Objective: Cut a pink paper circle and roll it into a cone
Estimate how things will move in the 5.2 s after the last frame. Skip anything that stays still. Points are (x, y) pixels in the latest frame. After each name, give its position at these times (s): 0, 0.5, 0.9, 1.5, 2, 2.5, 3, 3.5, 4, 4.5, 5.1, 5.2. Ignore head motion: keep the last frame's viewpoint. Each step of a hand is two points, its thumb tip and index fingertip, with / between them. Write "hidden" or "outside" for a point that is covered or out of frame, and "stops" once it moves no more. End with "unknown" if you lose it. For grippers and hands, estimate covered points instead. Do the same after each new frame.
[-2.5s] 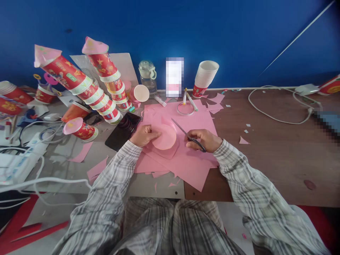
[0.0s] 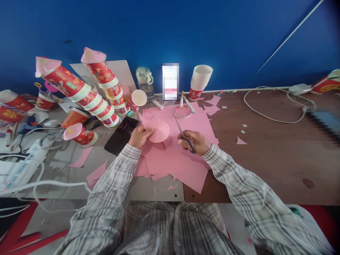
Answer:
black-handled scissors: (183, 136) (178, 141) (177, 139) (181, 132) (179, 134) (176, 137) (171, 141) (173, 138) stops
pink paper circle: (158, 130) (154, 125) (153, 124) (162, 127) stops
left hand: (155, 130)/(155, 126) (151, 125)/(148, 124) (151, 124)/(148, 126) (158, 128)/(155, 125) (157, 127)/(153, 129) (158, 127)/(153, 128) (158, 127)/(153, 130) (159, 128)/(154, 133) stops
right hand: (171, 143)/(179, 141) (166, 150)/(174, 147) (165, 145)/(171, 140) (168, 136)/(174, 133) (167, 137)/(173, 137) (165, 138)/(171, 140) (155, 141)/(168, 145) (158, 137)/(169, 144) (157, 138)/(171, 143) (163, 136)/(170, 144) stops

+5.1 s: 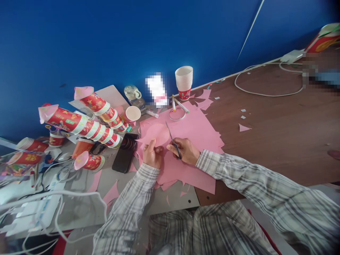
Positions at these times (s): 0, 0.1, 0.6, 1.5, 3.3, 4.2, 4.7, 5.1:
black-handled scissors: (173, 142) (173, 143) (182, 133) (174, 141) (185, 130) (184, 129) (183, 131) (184, 132)
pink paper circle: (158, 135) (158, 135) (157, 135) (157, 135) (172, 147) (172, 141) (169, 140) (162, 139)
left hand: (157, 139)/(151, 146) (156, 139)/(151, 146) (155, 138)/(152, 141) (155, 138)/(152, 140) (168, 147)/(165, 143) (167, 146)/(168, 139) (169, 143)/(167, 136) (163, 142)/(160, 137)
right hand: (160, 146)/(172, 150) (160, 146)/(173, 150) (165, 139)/(175, 133) (162, 146)/(173, 145) (171, 139)/(177, 130) (175, 138)/(180, 129) (172, 138)/(179, 130) (172, 142)/(179, 135)

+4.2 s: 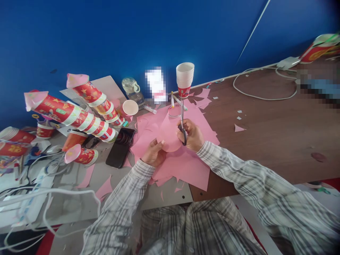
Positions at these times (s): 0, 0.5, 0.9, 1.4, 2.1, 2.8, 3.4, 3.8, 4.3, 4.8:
black-handled scissors: (182, 126) (181, 128) (182, 129) (178, 137) (178, 138) (178, 139) stops
pink paper circle: (170, 137) (167, 136) (159, 135) (161, 138) (161, 138) (158, 140) (158, 140) (159, 141) (160, 143) (161, 144)
left hand: (165, 142)/(166, 136) (167, 139)/(164, 133) (160, 138)/(157, 132) (161, 139)/(159, 135) (161, 140)/(159, 137) (158, 141)/(157, 135) (157, 141)/(158, 136) (158, 142)/(159, 137) (159, 144)/(160, 137) unknown
right hand: (172, 135)/(177, 126) (169, 134)/(177, 127) (169, 139)/(177, 132) (166, 145)/(177, 140) (165, 147)/(178, 143) (167, 150)/(178, 145) (166, 151)/(177, 145) (167, 151)/(179, 146) (170, 154)/(178, 145) (169, 154)/(179, 146)

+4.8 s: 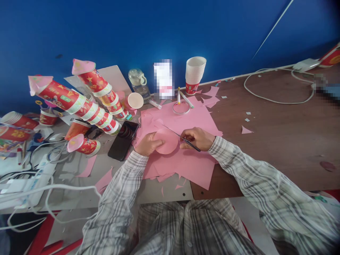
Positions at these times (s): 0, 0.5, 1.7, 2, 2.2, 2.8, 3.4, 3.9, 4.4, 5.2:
black-handled scissors: (183, 139) (182, 139) (185, 141) (185, 140) (186, 136) (182, 138) (183, 139) (185, 137) (190, 144) (191, 144)
pink paper circle: (165, 140) (166, 142) (166, 145) (164, 145) (163, 142) (164, 140) (164, 140) (166, 145) (170, 150) (170, 152)
right hand: (173, 151)/(182, 144) (173, 152)/(181, 144) (176, 155)/(185, 147) (175, 153)/(186, 145) (175, 149)/(184, 142) (173, 151)/(181, 144) (172, 150)/(182, 144) (176, 151)/(184, 143) (180, 158)/(189, 147) (183, 159)/(192, 151)

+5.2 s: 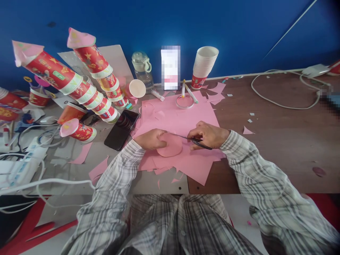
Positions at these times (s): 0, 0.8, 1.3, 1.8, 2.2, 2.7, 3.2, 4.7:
black-handled scissors: (192, 140) (190, 133) (188, 127) (188, 123) (188, 121) (187, 118) (190, 111) (190, 111)
pink paper circle: (169, 145) (169, 144) (162, 121) (159, 119) (149, 111) (139, 109) (133, 109) (149, 114)
pink paper circle: hidden hidden hidden hidden (156, 120) (146, 112) (140, 112) (154, 116)
left hand: (166, 145)/(174, 141) (167, 144)/(170, 141) (161, 123)/(160, 118) (159, 120)/(156, 118) (146, 113)/(148, 112) (138, 110)/(140, 108) (129, 109)/(133, 106) (147, 114)/(148, 115)

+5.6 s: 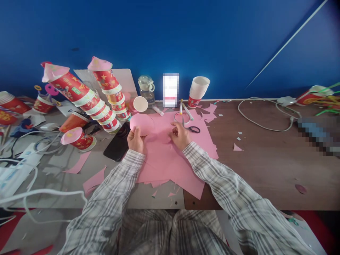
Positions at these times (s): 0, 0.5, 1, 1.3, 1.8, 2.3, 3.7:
black-handled scissors: (187, 127) (182, 129) (182, 129) (183, 133) (191, 132) (179, 140) (175, 146)
pink paper circle: (141, 125) (151, 127) (156, 130) (156, 130) (155, 129) (155, 130) (153, 127)
left hand: (139, 126)/(140, 125) (148, 129)/(152, 133) (153, 131)/(158, 137) (153, 132)/(158, 134) (154, 132)/(157, 133) stops
right hand: (166, 133)/(168, 126) (186, 134)/(187, 128) (180, 136)/(186, 129) (187, 139)/(186, 133) (187, 134)/(189, 131) (180, 146)/(175, 141) (168, 155)/(171, 150)

